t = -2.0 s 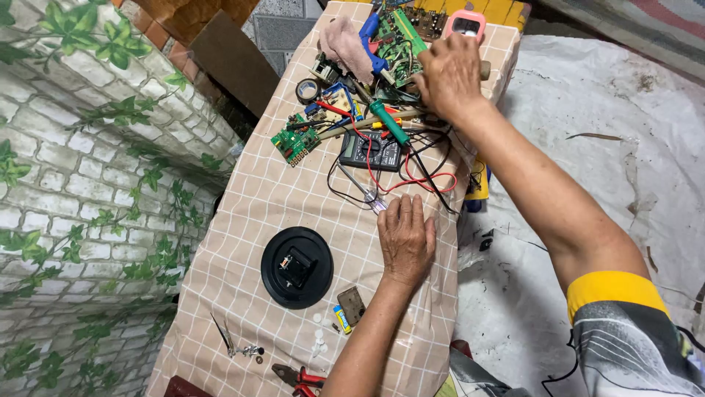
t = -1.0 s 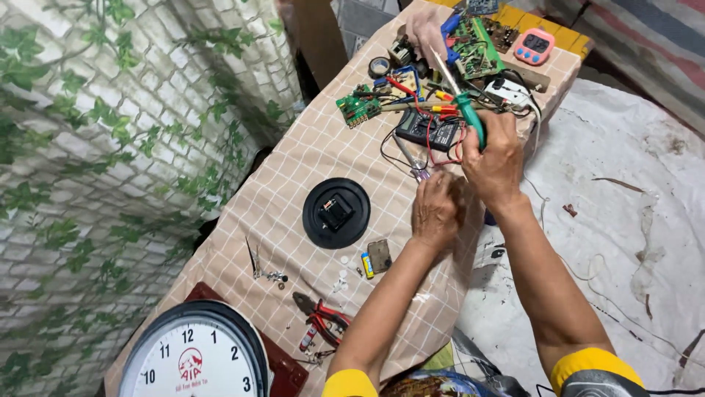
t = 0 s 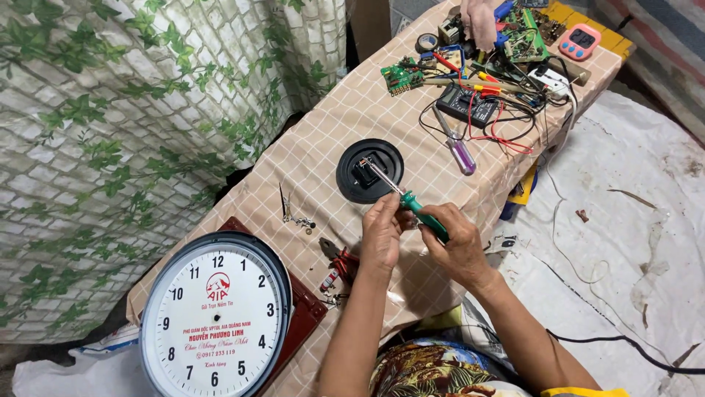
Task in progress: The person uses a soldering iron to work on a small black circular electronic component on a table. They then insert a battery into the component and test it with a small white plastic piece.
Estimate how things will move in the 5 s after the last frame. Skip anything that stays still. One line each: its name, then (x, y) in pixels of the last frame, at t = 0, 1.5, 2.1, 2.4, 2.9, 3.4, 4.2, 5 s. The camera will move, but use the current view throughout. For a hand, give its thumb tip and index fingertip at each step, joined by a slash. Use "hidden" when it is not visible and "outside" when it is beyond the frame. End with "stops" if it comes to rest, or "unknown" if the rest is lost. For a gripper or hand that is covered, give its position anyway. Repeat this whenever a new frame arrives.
green-handled soldering iron: (409, 201) (402, 180) (395, 178) (391, 177) (382, 174) (382, 174) (380, 175) (376, 177)
left hand: (396, 197)/(401, 195) (389, 193)/(340, 162) (385, 206)/(345, 170) (379, 203)/(341, 171) (373, 191)/(341, 163) (372, 182)/(347, 162) stops
right hand: (419, 224)/(418, 210) (409, 187)/(409, 175) (400, 186)/(401, 175) (398, 185)/(399, 174) (387, 181)/(387, 169) (388, 182)/(387, 170) (385, 184)/(385, 173) (383, 185)/(382, 175)

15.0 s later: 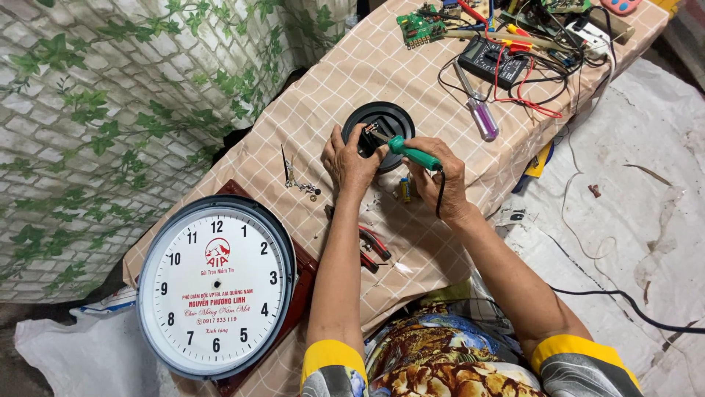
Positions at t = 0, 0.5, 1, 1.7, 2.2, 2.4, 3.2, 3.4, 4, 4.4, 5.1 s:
green-handled soldering iron: (397, 144) (399, 148) (401, 150) (404, 144) (400, 144) (401, 144) (399, 143) (405, 140) (405, 130) (402, 124) (401, 120)
left hand: (387, 150)/(363, 125) (386, 150)/(362, 125) (383, 149)/(361, 124) (385, 149)/(362, 124) (386, 149)/(362, 124) (387, 148)/(363, 124) (386, 148)/(362, 124) (387, 148)/(361, 121) (378, 166)/(354, 149) (397, 166)/(351, 144) (398, 166)/(352, 141)
right hand: (403, 156)/(404, 143) (404, 159)/(406, 146) (406, 162)/(408, 149) (411, 158)/(412, 145) (404, 157)/(406, 143) (408, 157)/(409, 142) (404, 155)/(405, 141) (409, 152)/(411, 139) (412, 134)/(413, 124) (407, 127)/(407, 116) (407, 123)/(406, 112)

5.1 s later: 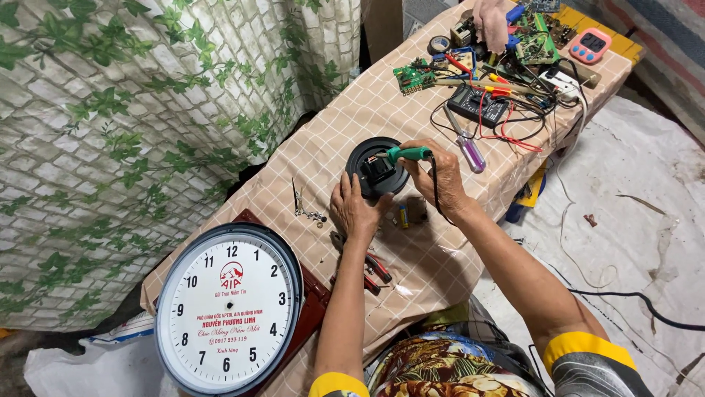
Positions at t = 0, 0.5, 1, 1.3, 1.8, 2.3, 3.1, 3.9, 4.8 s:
green-handled soldering iron: (394, 153) (391, 152) (390, 154) (388, 157) (389, 165) (388, 165) (389, 167) (402, 157) (414, 161)
right hand: (399, 156)/(398, 147) (396, 155)/(394, 146) (394, 156)/(393, 147) (393, 159)/(392, 150) (392, 167)/(393, 156) (391, 167)/(391, 158) (393, 170)/(394, 162) (404, 162)/(406, 155) (420, 164)/(422, 155)

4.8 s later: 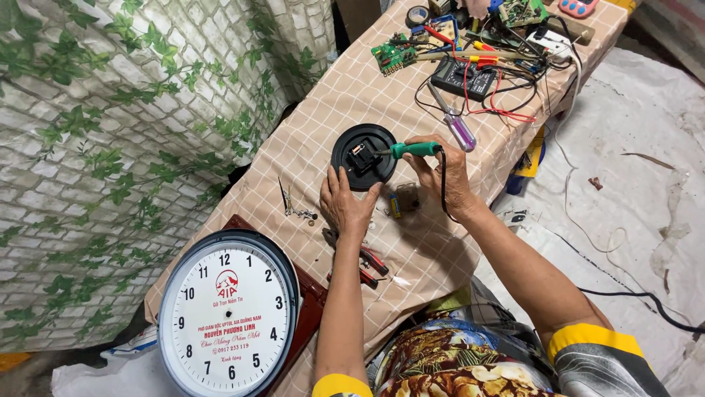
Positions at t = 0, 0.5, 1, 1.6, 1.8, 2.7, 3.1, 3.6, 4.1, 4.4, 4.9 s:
green-handled soldering iron: (398, 150) (385, 154) (385, 153) (382, 149) (387, 148) (384, 149) (381, 150) (385, 151) (381, 152) stops
left hand: (380, 186)/(341, 168) (380, 186)/(341, 168) (379, 186)/(340, 167) (378, 187)/(340, 167) (376, 186)/(340, 164) (369, 165)/(343, 147) stops
right hand: (405, 152)/(405, 143) (391, 156)/(391, 147) (392, 155)/(392, 146) (389, 153)/(389, 142) (393, 152)/(393, 141) (390, 152)/(389, 142) (385, 156)/(385, 144) (388, 157)/(388, 146) (386, 156)/(385, 145) stops

